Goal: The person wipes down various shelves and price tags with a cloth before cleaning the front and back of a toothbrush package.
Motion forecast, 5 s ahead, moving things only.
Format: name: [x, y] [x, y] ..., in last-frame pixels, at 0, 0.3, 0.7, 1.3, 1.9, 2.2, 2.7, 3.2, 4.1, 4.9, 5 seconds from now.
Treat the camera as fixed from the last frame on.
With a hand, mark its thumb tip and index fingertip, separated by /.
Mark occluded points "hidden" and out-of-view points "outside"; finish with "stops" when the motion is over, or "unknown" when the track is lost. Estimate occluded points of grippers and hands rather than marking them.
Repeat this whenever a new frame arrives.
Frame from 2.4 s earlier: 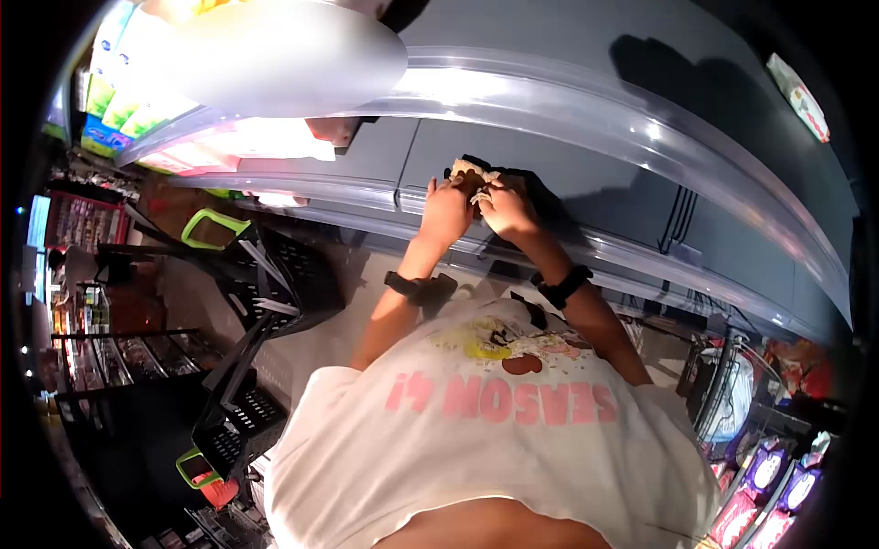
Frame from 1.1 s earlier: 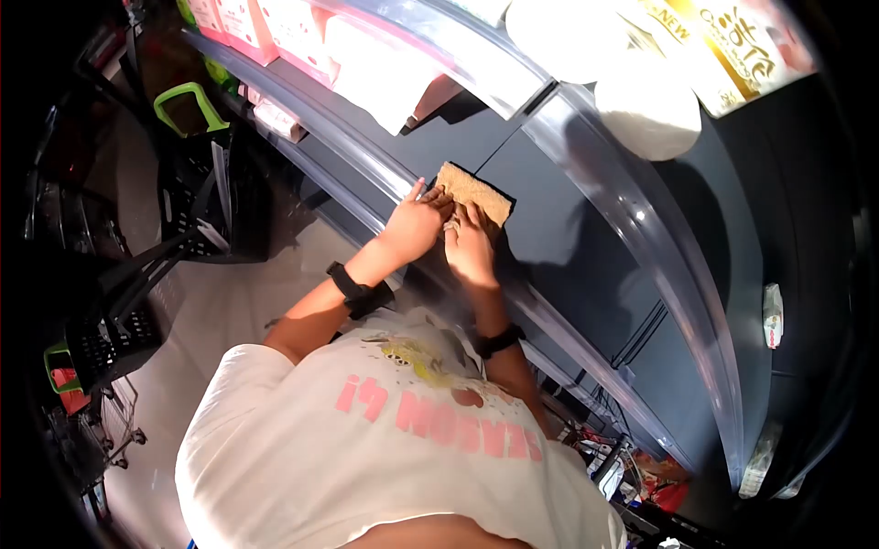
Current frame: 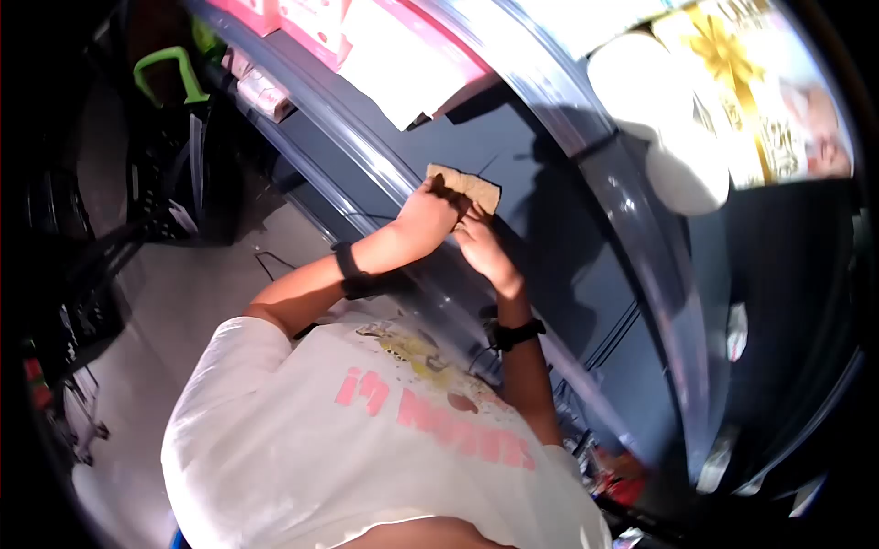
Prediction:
tan cleaning cloth: [464, 192] [453, 160] [456, 138] [444, 148] [666, 307] [652, 264] [674, 274] [531, 263] [113, 425] hidden hidden
left hand: [446, 215]/[460, 200] [434, 185]/[435, 170] [435, 159]/[438, 156] [430, 172]/[438, 163] [607, 302]/[633, 294] [601, 250]/[614, 241] [631, 273]/[659, 241] [513, 270]/[526, 246] [110, 431]/[106, 421] unknown
right hand: [455, 223]/[449, 207] [450, 192]/[439, 177] [440, 162]/[441, 151] [449, 170]/[440, 157] [616, 321]/[649, 314] [616, 264]/[656, 240] [634, 279]/[678, 241] [527, 276]/[539, 233] [118, 426]/[119, 421] unknown

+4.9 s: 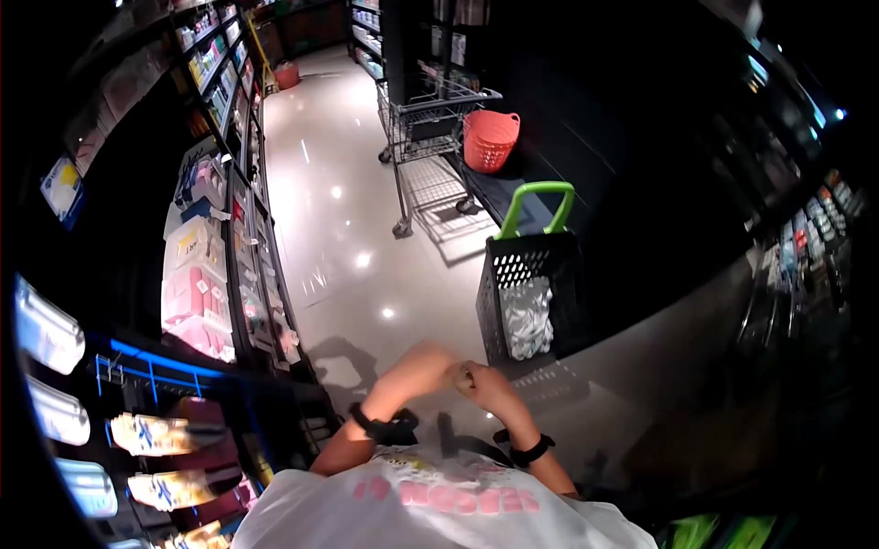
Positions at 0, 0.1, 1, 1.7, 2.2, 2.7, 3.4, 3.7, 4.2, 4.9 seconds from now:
tan cleaning cloth: [463, 375] [434, 349] [352, 137] [309, 89] [321, 61] [330, 43] [353, 26] [369, 22] [383, 9] [392, 12]
left hand: [446, 373]/[454, 362] [427, 356]/[436, 328] [253, 15]/[232, 2] [251, 10]/[239, 5] unknown
right hand: [455, 381]/[463, 369] [446, 353]/[448, 343] [364, 134]/[363, 136] [319, 84]/[317, 85] unknown

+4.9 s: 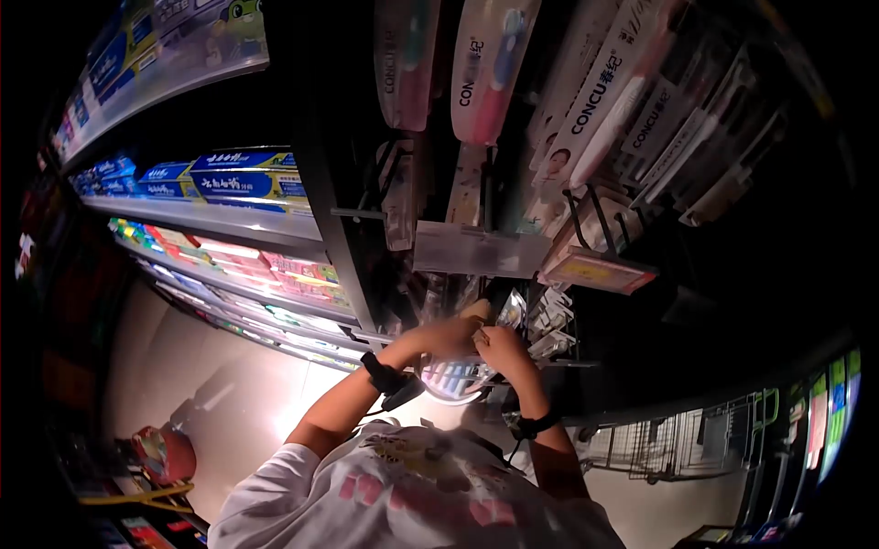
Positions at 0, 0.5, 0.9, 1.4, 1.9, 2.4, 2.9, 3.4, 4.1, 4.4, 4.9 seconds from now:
tan cleaning cloth: [475, 318] [484, 317] [501, 308] [477, 314] [478, 309] [478, 313] [447, 302] [437, 322] [438, 319] [480, 297] [531, 315]
left hand: [469, 344]/[482, 324] [475, 329]/[480, 313] [494, 311]/[495, 300] [473, 323]/[475, 300] [467, 313]/[477, 294] [464, 324]/[473, 304] [433, 320]/[443, 296] [423, 335]/[425, 310] [428, 331]/[436, 311] [469, 324]/[482, 296] [521, 340]/[532, 319]
right hand: [476, 335]/[483, 337] [484, 328]/[490, 327] [506, 314]/[504, 304] [483, 315]/[485, 315] [483, 314]/[485, 315] [483, 319]/[480, 318] [450, 330]/[447, 308] [441, 333]/[435, 315] [445, 334]/[448, 328] [485, 329]/[483, 302] [525, 346]/[527, 338]

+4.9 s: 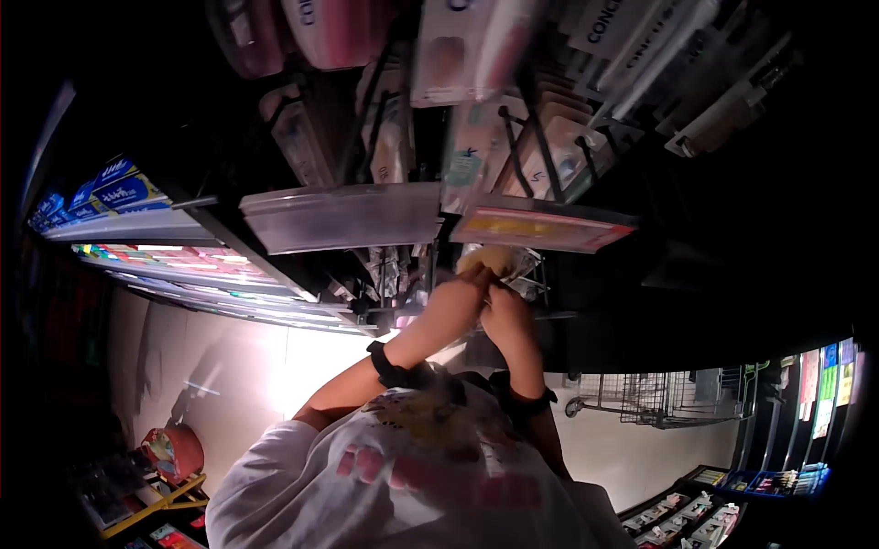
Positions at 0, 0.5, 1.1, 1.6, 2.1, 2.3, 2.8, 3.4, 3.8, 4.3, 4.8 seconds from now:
tan cleaning cloth: [488, 264] [484, 267] [542, 271] [476, 318] [443, 338] [514, 318] [576, 319] [498, 270] [585, 294] [512, 338] [378, 243]
left hand: [477, 294]/[488, 268] [473, 303]/[481, 285] [525, 300]/[538, 283] [446, 310]/[450, 280] [413, 296]/[422, 282] [507, 344]/[512, 317] [523, 260]/[538, 251] [492, 274]/[509, 248] [509, 275]/[533, 256] [477, 327]/[512, 255] [349, 256]/[365, 259]
right hand: [483, 300]/[485, 290] [487, 305]/[489, 301] [534, 304]/[531, 294] [495, 317]/[487, 286] [493, 343]/[496, 313] [479, 355]/[496, 315] [568, 332]/[613, 291] [480, 314]/[476, 265] [573, 295]/[609, 260] [483, 378]/[493, 333] [378, 275]/[351, 224]

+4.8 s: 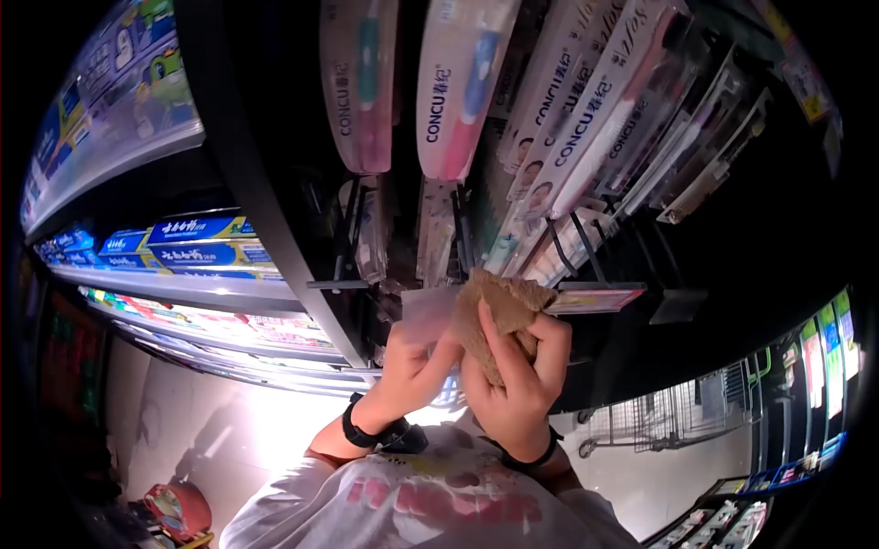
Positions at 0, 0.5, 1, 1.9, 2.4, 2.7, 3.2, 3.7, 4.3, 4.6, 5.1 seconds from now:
tan cleaning cloth: [494, 316] [525, 338] [490, 342] [477, 358] [457, 342] [453, 350] [467, 344] [460, 370] [471, 376] [494, 381] [530, 410]
left hand: [461, 326]/[469, 327] [462, 322]/[471, 330] [462, 335]/[464, 317] [425, 325]/[439, 318] [423, 323]/[429, 328] [420, 320]/[429, 330] [424, 320]/[437, 314] [423, 320]/[434, 311] [423, 317]/[441, 310] [423, 316]/[438, 317] [419, 315]/[435, 325]
right hand: [486, 338]/[483, 304] [516, 353]/[522, 314] [490, 363]/[473, 330] [480, 367]/[461, 330] [448, 347]/[446, 314] [451, 339]/[439, 301] [481, 344]/[457, 293] [468, 356]/[447, 298] [473, 343]/[459, 303] [495, 340]/[491, 295] [553, 391]/[565, 337]

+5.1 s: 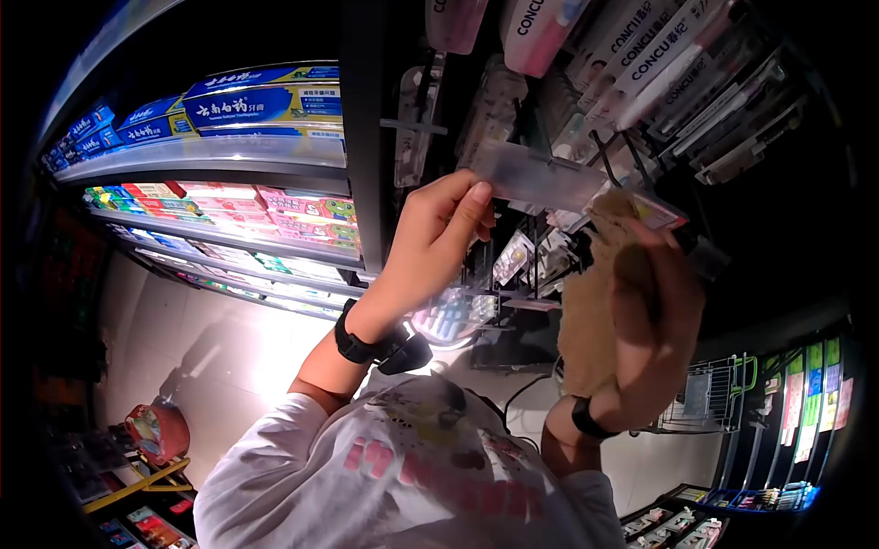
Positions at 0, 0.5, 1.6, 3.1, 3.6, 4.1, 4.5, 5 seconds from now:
tan cleaning cloth: [593, 295] [525, 269] [333, 273] [368, 198] [352, 195] [271, 194] [215, 199] [272, 187]
left hand: [486, 183]/[494, 205] [507, 251]/[515, 219] [324, 273]/[325, 251] [341, 218]/[337, 167] [326, 217]/[329, 168] [255, 208]/[259, 169] [203, 223]/[203, 200] [249, 210]/[260, 161]
right hand: [621, 273]/[633, 224] [553, 267]/[549, 214] [362, 251]/[365, 233] [359, 236]/[363, 191] [346, 230]/[350, 185] [276, 219]/[280, 169] [215, 223]/[206, 186] [279, 212]/[292, 167]

